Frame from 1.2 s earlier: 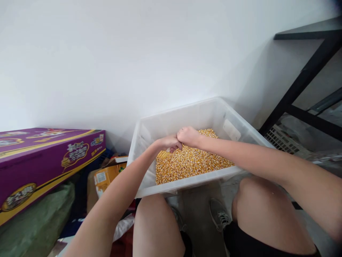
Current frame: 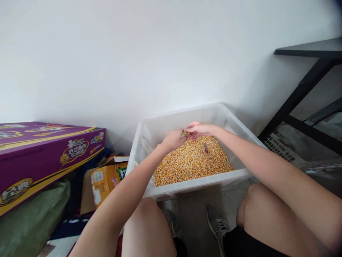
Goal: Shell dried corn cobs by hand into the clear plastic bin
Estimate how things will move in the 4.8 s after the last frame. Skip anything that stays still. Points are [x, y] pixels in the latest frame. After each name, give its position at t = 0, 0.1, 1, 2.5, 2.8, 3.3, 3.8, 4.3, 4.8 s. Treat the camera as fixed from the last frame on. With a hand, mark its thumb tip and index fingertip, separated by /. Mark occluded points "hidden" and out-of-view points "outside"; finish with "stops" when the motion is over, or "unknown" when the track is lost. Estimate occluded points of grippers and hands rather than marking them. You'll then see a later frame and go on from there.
dried corn cob: [181, 136] [181, 134] [186, 147] [183, 148] [181, 151] [185, 149] stops
left hand: [188, 136]/[184, 136] [190, 134]/[184, 136] [184, 140]/[191, 137] [193, 143]/[191, 142] [194, 142]/[193, 137] [196, 144]/[197, 140] [194, 142]/[199, 142] [194, 144]/[197, 135] [193, 144]/[194, 134]
right hand: [185, 132]/[186, 132] [185, 129]/[186, 130] [195, 137]/[192, 134] [191, 138]/[187, 136] [191, 139]/[189, 143] [193, 137]/[193, 142] [193, 140]/[191, 141] stops

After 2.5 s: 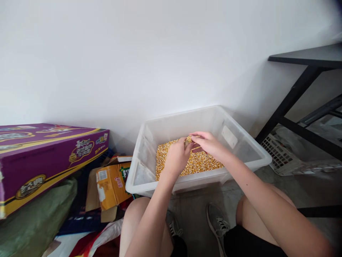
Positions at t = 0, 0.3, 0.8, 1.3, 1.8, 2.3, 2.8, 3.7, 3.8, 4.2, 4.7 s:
left hand: [193, 143]/[191, 142] [193, 142]/[192, 138] [195, 144]/[196, 140] [193, 142]/[198, 142] [193, 144]/[196, 136] [193, 145]/[194, 135] [195, 142]/[195, 138] [195, 151]/[191, 149] [195, 151]/[192, 149] [193, 147]/[191, 144] [194, 148]/[188, 140]
right hand: [190, 138]/[187, 137] [191, 139]/[189, 143] [192, 138]/[192, 143] [192, 141]/[190, 142] [192, 142]/[189, 142] [191, 140]/[190, 143] [191, 135]/[191, 140] [190, 142]/[195, 150] [190, 142]/[195, 150] [191, 140]/[193, 146] [187, 139]/[190, 145]

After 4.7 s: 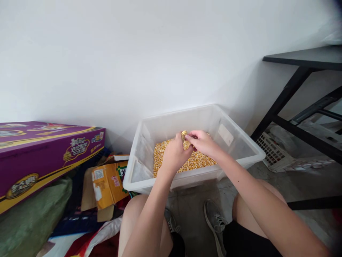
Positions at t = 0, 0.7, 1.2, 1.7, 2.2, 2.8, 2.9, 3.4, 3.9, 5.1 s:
dried corn cob: [182, 141] [182, 143] [180, 141] [178, 141] [180, 141] [170, 139] [176, 134] [175, 143] [188, 145] [194, 140]
left hand: [191, 145]/[186, 138] [187, 146]/[186, 143] [183, 142]/[184, 142] [185, 145]/[182, 141] [184, 146]/[183, 142] [166, 132]/[161, 127] [162, 133]/[152, 124] [186, 147]/[186, 144] [188, 151]/[187, 149] [199, 146]/[196, 149]
right hand: [185, 136]/[187, 142] [184, 135]/[187, 145] [180, 135]/[183, 145] [185, 136]/[186, 142] [182, 137]/[186, 144] [181, 151]/[180, 147] [184, 146]/[184, 142] [189, 154]/[188, 150] [194, 151]/[193, 148] [202, 149]/[199, 142]

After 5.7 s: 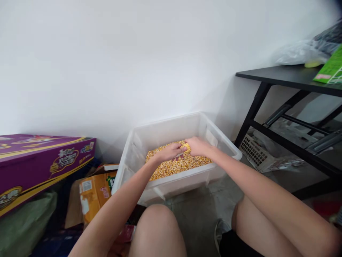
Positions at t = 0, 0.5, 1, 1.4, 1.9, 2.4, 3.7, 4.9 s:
dried corn cob: [182, 148] [183, 152] [184, 148] [183, 151] [182, 155] [183, 156] [180, 156] [179, 150]
left hand: [187, 149]/[185, 154] [187, 155]/[185, 157] [187, 150]/[183, 147] [186, 153]/[182, 150] [186, 157]/[184, 150] [187, 157]/[183, 155] [181, 150]/[182, 153] [181, 149]/[175, 155]
right hand: [191, 152]/[187, 147] [193, 161]/[191, 154] [190, 153]/[187, 151] [192, 158]/[188, 153] [191, 162]/[184, 158] [193, 164]/[187, 161] [191, 158]/[181, 152] [189, 153]/[181, 147]

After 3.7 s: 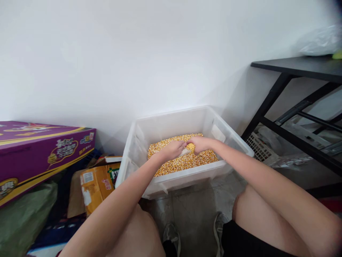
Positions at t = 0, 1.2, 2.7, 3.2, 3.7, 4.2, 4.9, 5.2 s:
left hand: [187, 145]/[188, 148] [187, 144]/[180, 150] [190, 153]/[185, 149] [191, 154]/[185, 154] [185, 147]/[185, 146] [190, 153]/[183, 153] [187, 144]/[184, 147] [185, 140]/[183, 145]
right hand: [196, 154]/[185, 146] [194, 148]/[186, 141] [194, 153]/[188, 149] [195, 153]/[189, 152] [194, 153]/[186, 144] [195, 156]/[187, 151] [193, 151]/[186, 147] [193, 149]/[187, 145]

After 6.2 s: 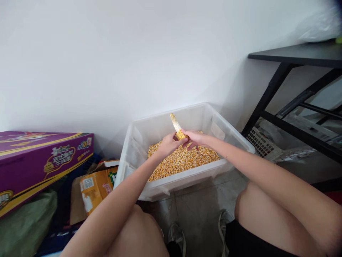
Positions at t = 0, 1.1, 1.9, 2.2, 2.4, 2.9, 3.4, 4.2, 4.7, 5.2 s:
dried corn cob: [177, 128] [168, 130] [170, 133] [169, 131] [168, 130] [166, 129] [167, 128] [170, 130] [167, 135] hidden
small red-handled screwdriver: hidden hidden [194, 143] [191, 130] [189, 118] [183, 133] [179, 137] [178, 144] stops
left hand: [186, 140]/[183, 137] [171, 128]/[174, 134] [172, 130]/[175, 135] [171, 130]/[174, 135] [169, 129]/[173, 134] [168, 129]/[171, 132] [171, 129]/[171, 134] [174, 129]/[174, 134] [171, 132]/[172, 139] unknown

